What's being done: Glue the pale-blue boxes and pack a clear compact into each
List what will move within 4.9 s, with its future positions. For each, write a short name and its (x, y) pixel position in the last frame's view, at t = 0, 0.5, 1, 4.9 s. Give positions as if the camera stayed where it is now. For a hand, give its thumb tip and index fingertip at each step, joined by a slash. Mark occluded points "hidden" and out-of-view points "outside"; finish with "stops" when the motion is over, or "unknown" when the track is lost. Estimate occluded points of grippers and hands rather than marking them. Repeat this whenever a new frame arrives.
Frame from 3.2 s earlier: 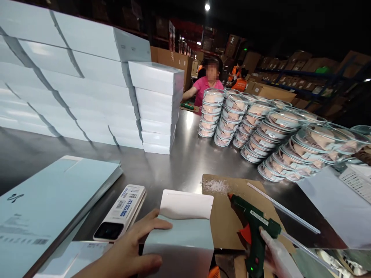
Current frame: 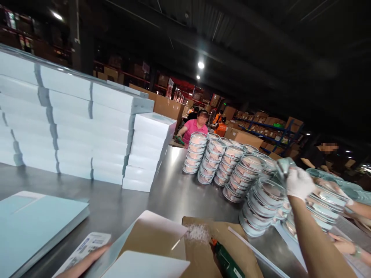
pale-blue box: hidden (150, 267) (159, 260) (201, 140)
clear oval compact: (285, 170) (240, 198) (158, 247) hidden

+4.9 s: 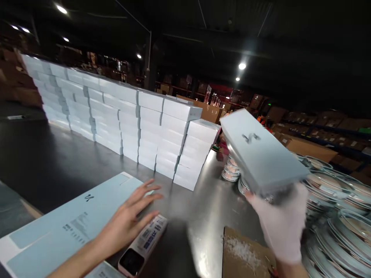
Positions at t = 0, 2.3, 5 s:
pale-blue box: (262, 153) (206, 121) (206, 121)
pale-blue box: hidden (215, 256) outside
left hand: (155, 209)/(162, 198) (200, 229)/(204, 211) outside
right hand: (246, 181)/(277, 162) (245, 255)/(249, 227) outside

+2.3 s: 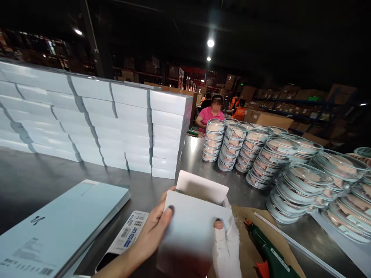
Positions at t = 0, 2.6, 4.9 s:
pale-blue box: (190, 228) outside (207, 251)
left hand: (171, 210)/(179, 193) outside/(172, 264) outside/(184, 228)
right hand: (216, 218)/(221, 195) outside/(233, 236) unknown

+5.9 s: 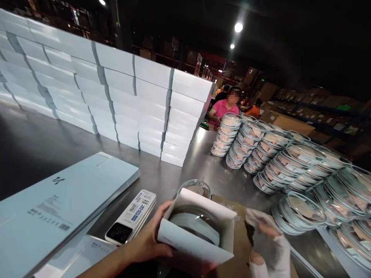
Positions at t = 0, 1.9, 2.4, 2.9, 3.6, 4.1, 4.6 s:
pale-blue box: (196, 236) (205, 221) (201, 229) (199, 233) (194, 225) (231, 169) (202, 160)
pale-blue box: hidden hidden hidden hidden hidden (54, 196) (65, 192)
left hand: (170, 258)/(178, 201) (197, 237)/(203, 210) (183, 242)/(192, 211) (182, 250)/(193, 222) (181, 223)/(184, 217) (137, 179)/(140, 167) (81, 173)/(50, 173)

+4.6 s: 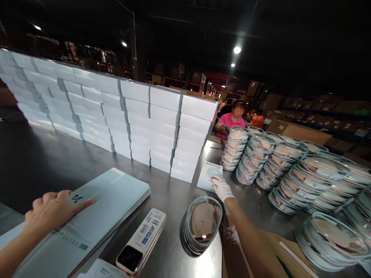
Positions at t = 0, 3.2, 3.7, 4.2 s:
pale-blue box: (81, 212) outside outside outside
left hand: (97, 192)/(70, 193) outside outside/(184, 264) outside

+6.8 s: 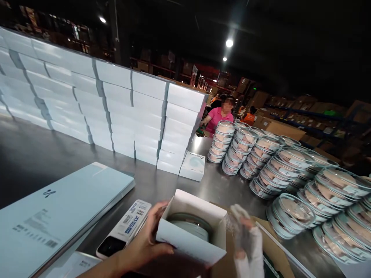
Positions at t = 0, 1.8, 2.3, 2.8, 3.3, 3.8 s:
green hot glue gun: (270, 268) hidden hidden (250, 250) stops
pale-blue box: (191, 236) (197, 228) (192, 231) (193, 234) (193, 236) (197, 231)
left hand: (170, 247)/(171, 202) (190, 245)/(198, 215) (180, 237)/(188, 211) (174, 249)/(187, 222) (177, 242)/(185, 236) (171, 203)/(177, 192)

